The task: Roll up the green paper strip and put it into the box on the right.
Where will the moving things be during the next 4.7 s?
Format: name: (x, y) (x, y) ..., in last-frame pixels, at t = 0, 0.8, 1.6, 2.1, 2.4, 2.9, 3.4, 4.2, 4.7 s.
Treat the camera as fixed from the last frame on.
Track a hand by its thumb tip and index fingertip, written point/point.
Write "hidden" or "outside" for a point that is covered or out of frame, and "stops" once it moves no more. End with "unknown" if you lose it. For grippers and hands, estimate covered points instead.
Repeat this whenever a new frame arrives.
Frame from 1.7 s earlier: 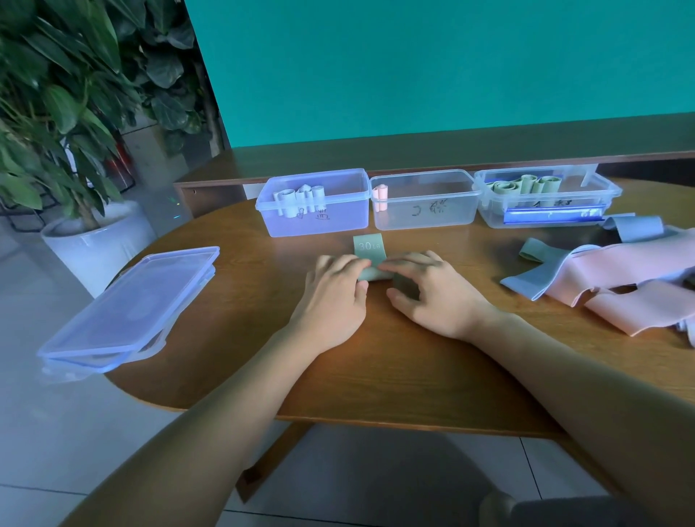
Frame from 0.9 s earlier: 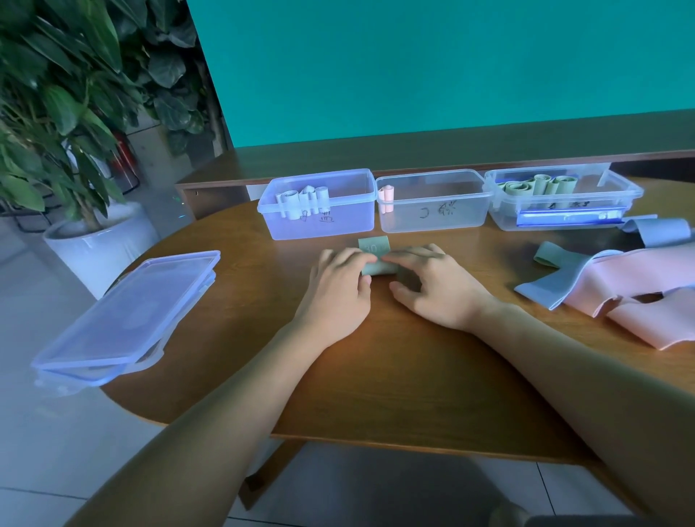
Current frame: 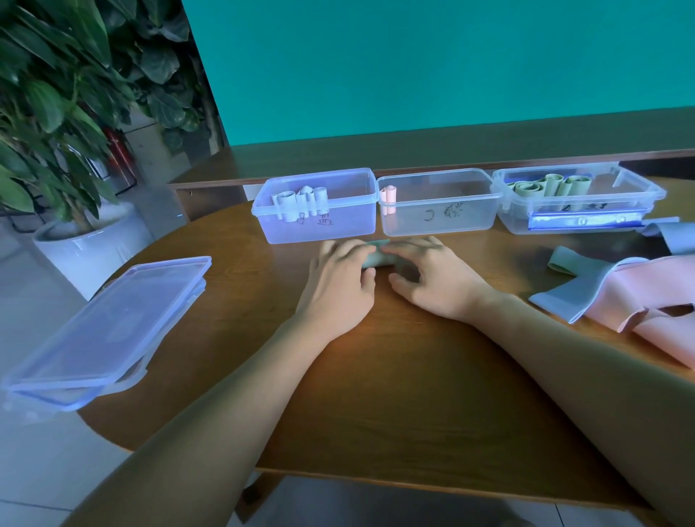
green strip: (379, 255) (378, 245) (395, 241) (574, 197) (640, 159) (608, 177) (597, 192) (604, 185) (604, 182)
left hand: (369, 267)/(372, 244) (373, 252)/(372, 227) (395, 248)/(392, 236) (569, 198)/(565, 187) (616, 166)/(611, 153) (573, 188)/(571, 184) (572, 194)/(569, 190) (574, 201)/(567, 186) (568, 249)/(562, 234)
right hand: (395, 278)/(383, 250) (386, 253)/(377, 230) (405, 249)/(398, 232) (603, 196)/(591, 186) (661, 155)/(660, 145) (603, 173)/(609, 163) (591, 185)/(593, 174) (613, 172)/(609, 164) (647, 192)/(640, 194)

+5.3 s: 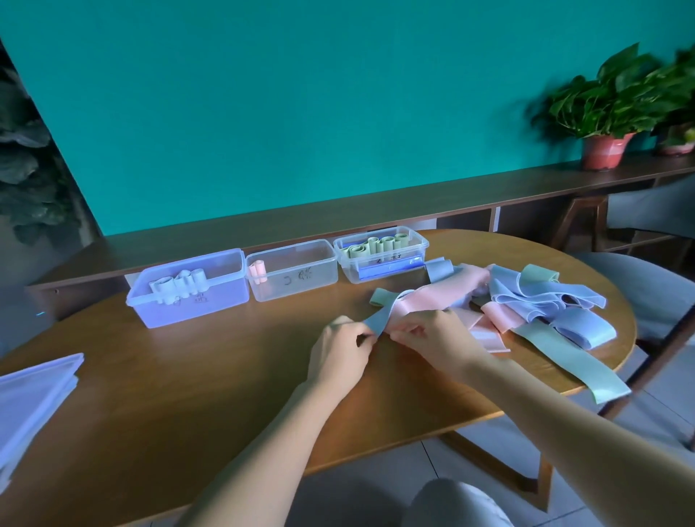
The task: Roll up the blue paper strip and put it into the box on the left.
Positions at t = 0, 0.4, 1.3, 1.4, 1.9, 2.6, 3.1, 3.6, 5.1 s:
blue strip: (380, 319) (365, 317) (238, 303) (223, 309) (195, 435) (255, 442) (259, 424) (261, 395) (229, 391)
left hand: (374, 334)/(376, 333) (326, 322)/(334, 325) (200, 272)/(200, 267) (171, 264)/(172, 260) (59, 254)/(71, 246) (213, 339)/(215, 333) (223, 334)/(218, 321) (222, 315)/(220, 310) (237, 467)/(233, 459)
right hand: (395, 334)/(391, 336) (383, 324)/(382, 334) (224, 257)/(219, 242) (205, 246)/(205, 240) (113, 226)/(124, 223) (243, 331)/(241, 322) (245, 328)/(243, 320) (247, 309)/(248, 303) (257, 461)/(264, 449)

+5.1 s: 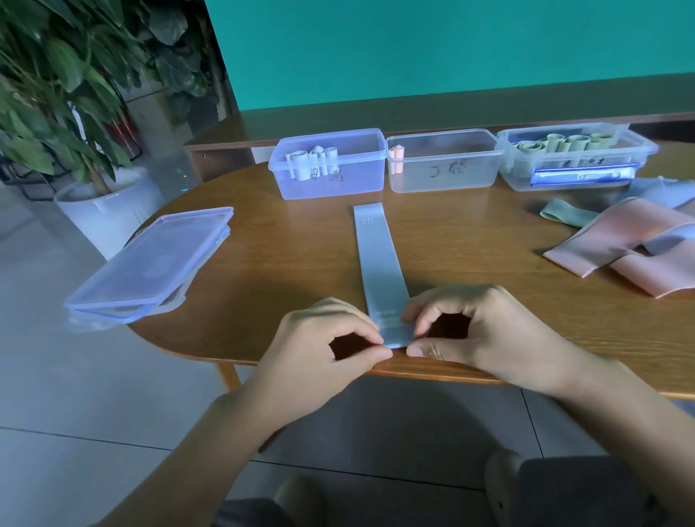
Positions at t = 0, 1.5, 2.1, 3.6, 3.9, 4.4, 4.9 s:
blue strip: (381, 272) (379, 270) (378, 267) (378, 262) (378, 260) (375, 258) (375, 251)
left hand: (390, 350)/(382, 340) (382, 331)/(375, 330) (377, 321)/(391, 324) (377, 314)/(382, 302) (379, 306)/(381, 296) (374, 305)/(379, 289) (376, 296)/(381, 277)
right hand: (414, 351)/(417, 341) (409, 336)/(405, 336) (405, 326)/(403, 321) (411, 309)/(394, 304) (409, 307)/(393, 297) (406, 300)/(392, 288) (404, 299)/(384, 278)

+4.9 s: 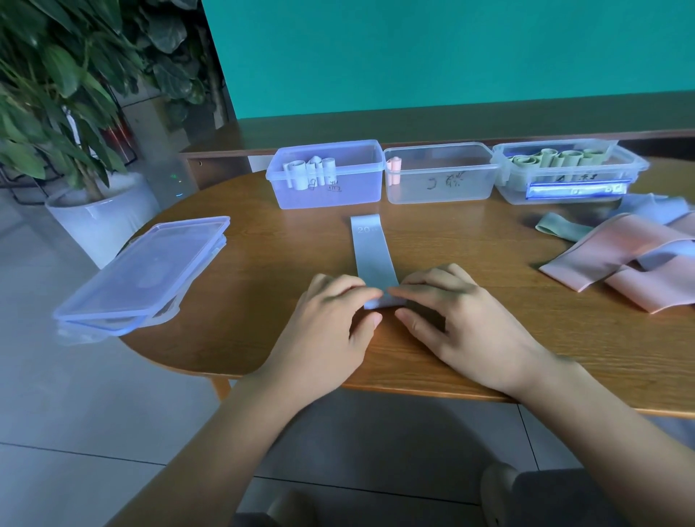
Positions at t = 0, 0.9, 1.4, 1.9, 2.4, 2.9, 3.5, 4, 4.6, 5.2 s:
blue strip: (374, 264) (373, 256) (372, 252) (371, 247) (370, 242) (369, 238) (368, 234) (368, 229) (367, 223) (366, 218)
left hand: (374, 310)/(379, 290) (364, 292)/(373, 276) (364, 283)/(371, 266) (364, 281)/(370, 258) (361, 270)/(369, 250) (358, 263)/(367, 244) (354, 253)/(364, 231) (355, 244)/(363, 223) (353, 232)/(359, 210) (352, 224)/(359, 205)
right hand: (402, 313)/(382, 292) (396, 299)/(383, 279) (396, 290)/(382, 274) (395, 285)/(384, 262) (388, 273)/(377, 254) (381, 264)/(376, 243) (383, 258)/(377, 240) (379, 253)/(375, 231) (374, 242)/(372, 216) (371, 233)/(370, 206)

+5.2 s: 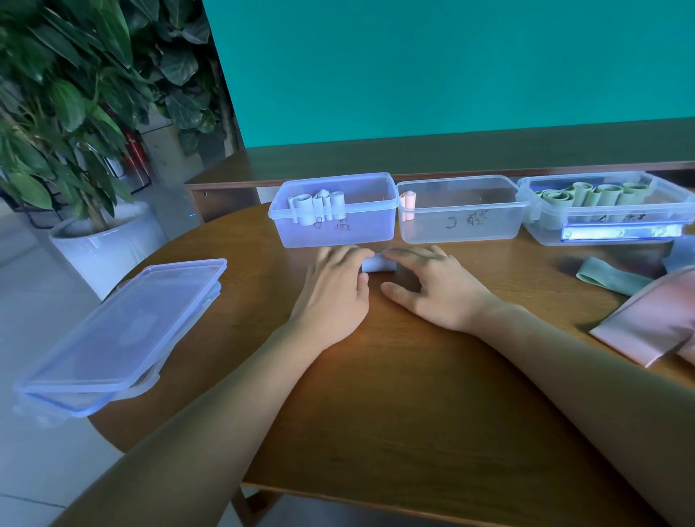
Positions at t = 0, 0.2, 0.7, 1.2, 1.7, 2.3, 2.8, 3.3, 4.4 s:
blue strip: (378, 263) (378, 259) (375, 250) (375, 243) (369, 233) (358, 193) (350, 201) stops
left hand: (362, 271)/(370, 249) (365, 268)/(372, 245) (376, 257)/(371, 236) (368, 247)/(366, 242) (356, 236)/(364, 226) (317, 209)/(312, 199) (324, 209)/(314, 196) (326, 209)/(313, 193) (322, 210)/(310, 191)
right hand: (384, 282)/(382, 249) (382, 274)/(382, 239) (390, 254)/(382, 240) (388, 253)/(382, 230) (383, 232)/(379, 222) (359, 186)/(366, 177) (351, 192)/(359, 192) (346, 191)/(354, 189) (353, 193)/(358, 188)

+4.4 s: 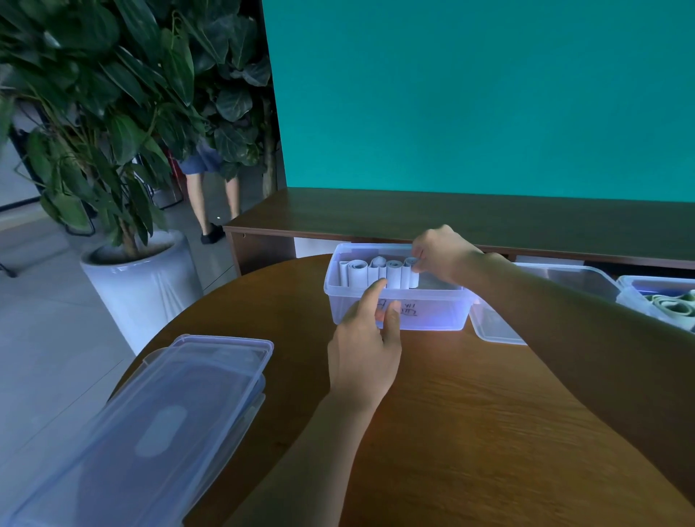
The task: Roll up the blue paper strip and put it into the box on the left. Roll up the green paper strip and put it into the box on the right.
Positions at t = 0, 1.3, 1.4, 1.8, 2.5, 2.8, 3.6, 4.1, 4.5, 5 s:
green strip: outside outside outside outside outside outside outside outside outside (484, 506)
left hand: (394, 299)/(379, 273) outside/(680, 429) outside outside outside outside unknown
right hand: (415, 266)/(419, 259) outside outside outside outside outside unknown

